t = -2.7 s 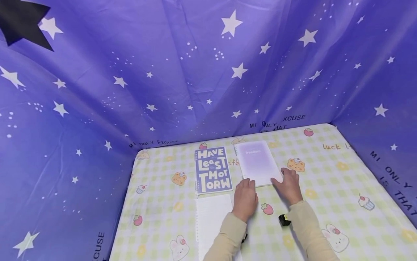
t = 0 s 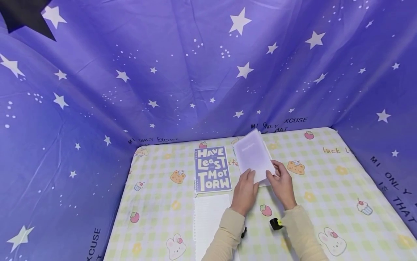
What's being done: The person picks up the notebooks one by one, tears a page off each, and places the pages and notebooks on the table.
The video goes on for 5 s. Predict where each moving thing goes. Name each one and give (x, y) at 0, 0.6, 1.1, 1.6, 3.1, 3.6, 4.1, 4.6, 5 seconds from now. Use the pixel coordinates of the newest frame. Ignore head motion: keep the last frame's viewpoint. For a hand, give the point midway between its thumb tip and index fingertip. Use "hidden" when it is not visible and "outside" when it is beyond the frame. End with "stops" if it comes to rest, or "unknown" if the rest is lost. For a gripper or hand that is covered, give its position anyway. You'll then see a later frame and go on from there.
pale lavender spiral notebook: (255, 159) (252, 159) (248, 159) (243, 161) (240, 165) stops
left hand: (262, 177) (262, 173) (254, 168) (245, 168) (218, 179) (215, 183) (218, 183) (243, 184) (252, 186)
right hand: (274, 166) (265, 165) (254, 170) (244, 177) (231, 186) (232, 189) (234, 188) (246, 170) (254, 157)

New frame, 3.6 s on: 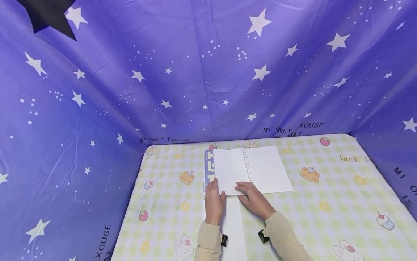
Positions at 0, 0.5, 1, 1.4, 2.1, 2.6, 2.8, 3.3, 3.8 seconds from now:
left hand: (225, 186) (228, 187) (254, 188) (263, 191) (264, 196) (264, 196) unknown
right hand: (242, 193) (244, 192) (258, 175) (266, 162) (267, 154) (268, 154) (267, 154) (271, 153) (278, 153)

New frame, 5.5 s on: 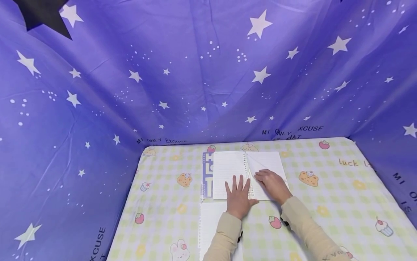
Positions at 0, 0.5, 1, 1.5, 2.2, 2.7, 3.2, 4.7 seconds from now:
white notebook page: (267, 175) (266, 175) (265, 176) (263, 174) (264, 176) (264, 177) (262, 178) (269, 188)
left hand: (260, 191) (260, 191) (260, 191) (255, 180) (254, 177) (255, 175) (254, 175) (261, 186)
right hand: (262, 179) (260, 185) (260, 185) (263, 182) (262, 184) (264, 184) (267, 189) (290, 198)

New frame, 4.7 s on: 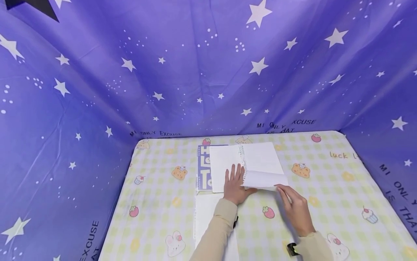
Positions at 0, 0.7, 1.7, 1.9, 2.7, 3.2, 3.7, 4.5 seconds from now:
white notebook page: (265, 180) (268, 187) (276, 205) (280, 207) (282, 200) (282, 206) (277, 221) (273, 230)
left hand: (255, 179) (255, 178) (255, 178) (255, 178) (262, 193) (266, 214) (262, 226) (256, 229)
right hand: (284, 189) (291, 204) (311, 213) (315, 213) (317, 197) (312, 189) (299, 188) (285, 196)

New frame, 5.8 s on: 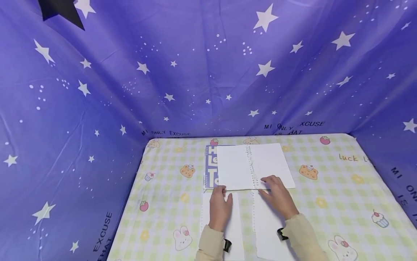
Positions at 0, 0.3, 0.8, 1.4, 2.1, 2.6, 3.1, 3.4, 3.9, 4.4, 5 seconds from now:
pale lavender spiral notebook: (253, 167) (253, 167) (253, 167) (253, 166) (255, 166) (257, 164) (262, 165) (264, 164) (265, 163) (267, 161) (273, 161)
left hand: (234, 192) (228, 187) (228, 187) (226, 183) (230, 177) (239, 175) (247, 172) (255, 171) (266, 174) (272, 183) (275, 190)
right hand: (266, 186) (258, 184) (255, 184) (255, 184) (246, 183) (246, 181) (251, 179) (256, 177) (267, 173) (283, 171) (297, 175)

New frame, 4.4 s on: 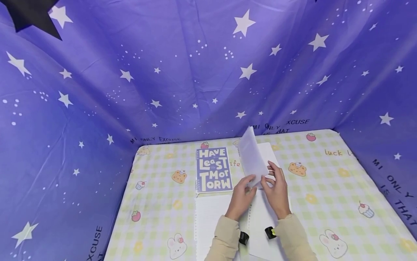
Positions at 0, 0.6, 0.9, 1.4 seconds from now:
left hand: (262, 182) (265, 189) (266, 191) unknown
right hand: (271, 170) (286, 173) (290, 178) unknown

